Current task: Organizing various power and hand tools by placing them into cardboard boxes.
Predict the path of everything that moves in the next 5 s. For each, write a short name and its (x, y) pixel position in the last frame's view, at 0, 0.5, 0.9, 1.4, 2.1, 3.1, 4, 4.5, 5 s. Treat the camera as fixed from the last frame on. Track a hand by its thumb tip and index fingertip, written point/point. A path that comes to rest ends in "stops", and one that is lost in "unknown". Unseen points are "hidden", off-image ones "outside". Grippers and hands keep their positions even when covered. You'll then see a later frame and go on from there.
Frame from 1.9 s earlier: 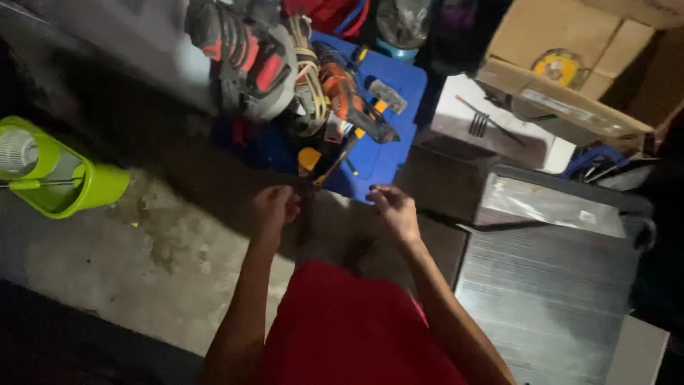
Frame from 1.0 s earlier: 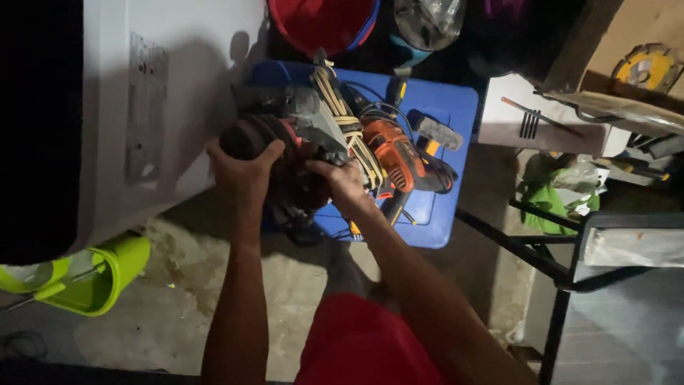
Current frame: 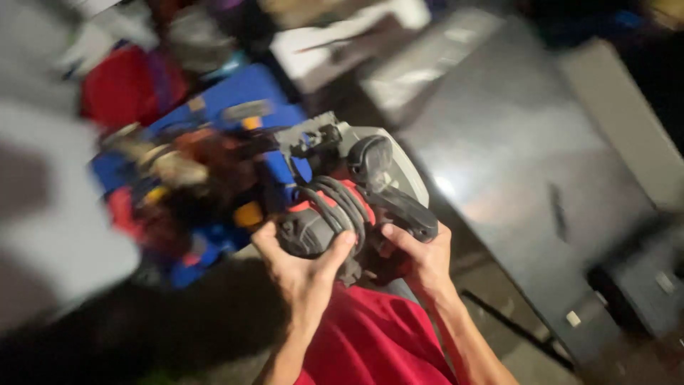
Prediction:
black and red circular saw: (342, 198) (599, 249) (627, 233) (617, 185) (629, 149) (592, 132) (505, 115) stops
angle grinder wrapped in cream cord: (166, 163) (166, 163) (166, 163) (166, 163) (166, 163) (166, 163) (166, 163) (166, 163) (163, 180)
orange corded drill: (214, 155) (214, 155) (214, 155) (214, 155) (214, 155) (214, 155) (214, 155) (214, 155) (208, 168)
left hand: (344, 234)/(285, 218) (630, 266)/(579, 228) (646, 221)/(612, 201) outside/(677, 119) outside (605, 171)/(588, 159) (346, 257)/(340, 253) (222, 233)/(213, 235) (189, 175)/(167, 194)
right hand: (387, 230)/(389, 219) (650, 296)/(648, 291) outside outside/(682, 187) outside/(641, 172) (657, 153)/(638, 146) (407, 221)/(403, 226) (270, 198)/(275, 196) (207, 180)/(220, 149)

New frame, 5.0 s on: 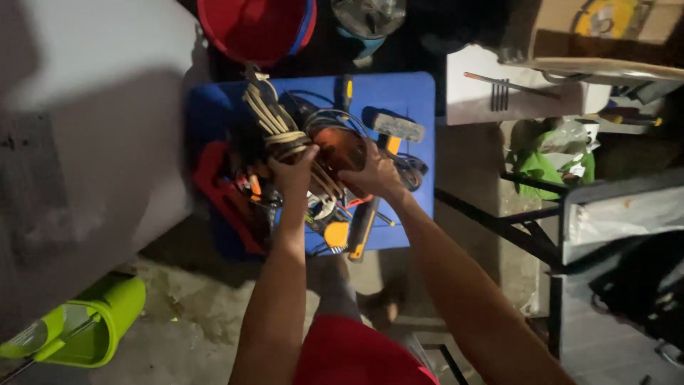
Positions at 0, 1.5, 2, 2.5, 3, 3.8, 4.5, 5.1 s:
angle grinder wrapped in cream cord: (289, 144) (517, 315) outside outside (625, 382) (602, 276) stops
orange corded drill: (347, 155) outside outside outside outside outside (619, 328) (619, 328)
left hand: (315, 147)/(273, 151) outside/(600, 377) outside outside outside outside outside/(398, 369) (253, 310)/(254, 299)
right hand: (340, 171)/(367, 134) outside outside outside outside outside outside (321, 344)/(328, 323)

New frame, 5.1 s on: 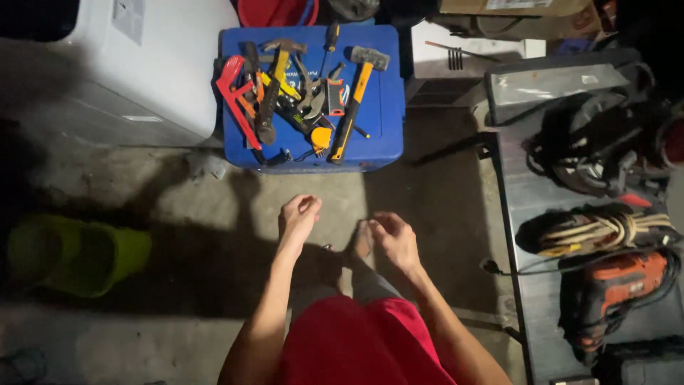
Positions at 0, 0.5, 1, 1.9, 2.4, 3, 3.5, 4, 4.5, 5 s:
silver locking pliers: (310, 94) (310, 94) (317, 92) (313, 109) (355, 128) (461, 230) (539, 296) (597, 317) outside outside
orange and black bit pack: (335, 97) (335, 97) (335, 97) (335, 97) (378, 147) (488, 240) (558, 299) (539, 228) stops
left hand: (318, 201)/(317, 198) (312, 128)/(306, 128) (322, 80)/(315, 80) (321, 93)/(314, 93) (360, 112)/(359, 110) (479, 234)/(479, 228) (572, 318)/(569, 309) (631, 333)/(627, 325) outside outside
right hand: (374, 223)/(377, 217) (353, 122)/(355, 121) (353, 96)/(354, 102) (344, 89)/(353, 94) (397, 108)/(393, 114) (538, 241)/(532, 241) (620, 325)/(624, 327) (668, 349)/outside outside outside

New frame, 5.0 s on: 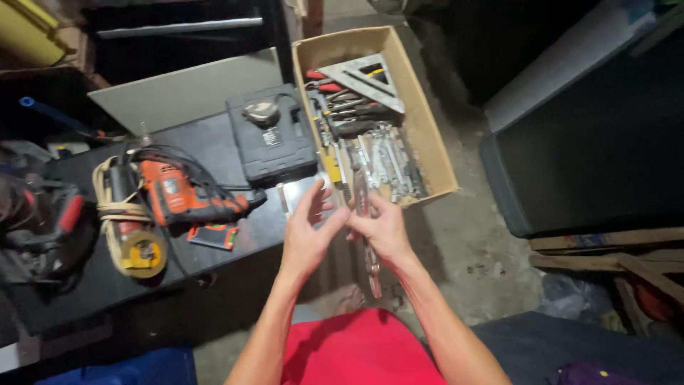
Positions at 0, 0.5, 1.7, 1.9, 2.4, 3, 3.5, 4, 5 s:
silver locking pliers: (366, 227) (356, 220) (401, 204) (396, 207) (381, 197) (363, 235) hidden hidden hidden
left hand: (344, 213)/(319, 181) (320, 216)/(317, 211) (355, 184)/(356, 176) (351, 185)/(351, 178) (353, 205)/(353, 200) (243, 300)/(243, 293) outside outside outside
right hand: (348, 213)/(352, 202) (347, 228)/(325, 210) (399, 212)/(385, 196) (394, 215)/(380, 200) (381, 213)/(371, 192) (277, 265)/(271, 250) outside outside outside

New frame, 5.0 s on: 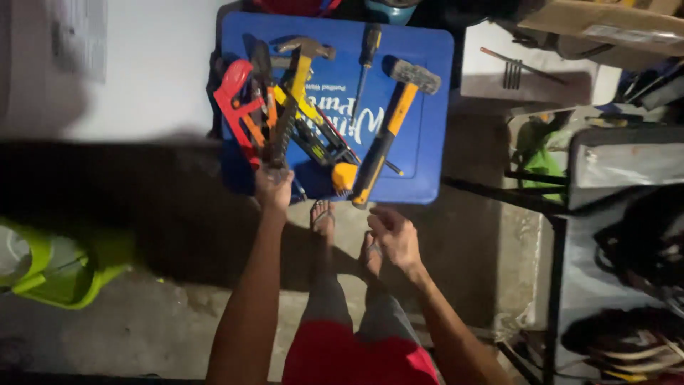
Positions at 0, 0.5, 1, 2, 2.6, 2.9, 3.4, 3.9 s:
yellow and black claw hammer: (292, 96) (314, 77) (329, 73) (346, 70) stops
black riveter with two yellow grips: (302, 130) (302, 130) (297, 135) (398, 181) (411, 205) (415, 215) (452, 240) (508, 327)
yellow-headed rivet gun with black handles: (315, 115) (315, 115) (315, 115) (302, 106) (305, 85) (365, 84) (429, 194) (467, 277)
left hand: (291, 171)/(269, 163) (332, 157)/(328, 153) (314, 127)/(295, 132) (321, 106)/(316, 111) (315, 89)/(316, 99) (379, 92)/(379, 101) (441, 217)/(440, 213) (502, 317)/(498, 319)
right hand: (372, 218)/(375, 210) (333, 142)/(339, 143) (361, 130)/(377, 128) (389, 159)/(384, 170) (408, 194)/(401, 202) (414, 203)/(407, 211) (456, 243)/(453, 251) (541, 355)/(530, 358)

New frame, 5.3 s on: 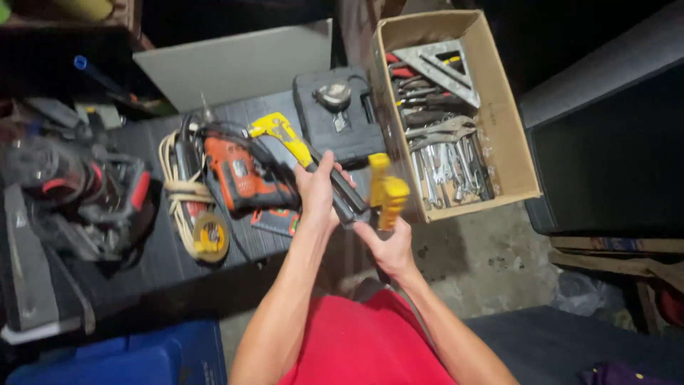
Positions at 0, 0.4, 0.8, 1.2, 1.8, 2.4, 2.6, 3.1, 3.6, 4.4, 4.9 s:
black riveter with two yellow grips: (385, 219) (382, 195) (429, 175) (430, 179) (405, 190) (409, 182) (405, 183) (402, 186) (407, 184) (426, 209) (426, 209)
yellow-headed rivet gun with black handles: (308, 163) (315, 140) (354, 178) (354, 224) (349, 217) (366, 186) (354, 186) (359, 194) (371, 190) (431, 193) (431, 193)
left hand: (330, 153)/(323, 159) (326, 127)/(318, 134) (378, 188)/(368, 172) (357, 230)/(356, 212) (377, 210)/(379, 199) (382, 186)/(376, 174) (385, 181)/(368, 168) (371, 192)/(362, 188) (365, 189)/(365, 190) (272, 256)/(278, 251) outside
right hand: (352, 229)/(363, 210) (355, 196)/(352, 172) (423, 162)/(409, 160) (426, 169)/(416, 166) (401, 188)/(402, 178) (406, 188)/(410, 165) (402, 186)/(412, 166) (397, 194)/(418, 182) (402, 189)/(418, 168) (323, 208)/(322, 199) outside

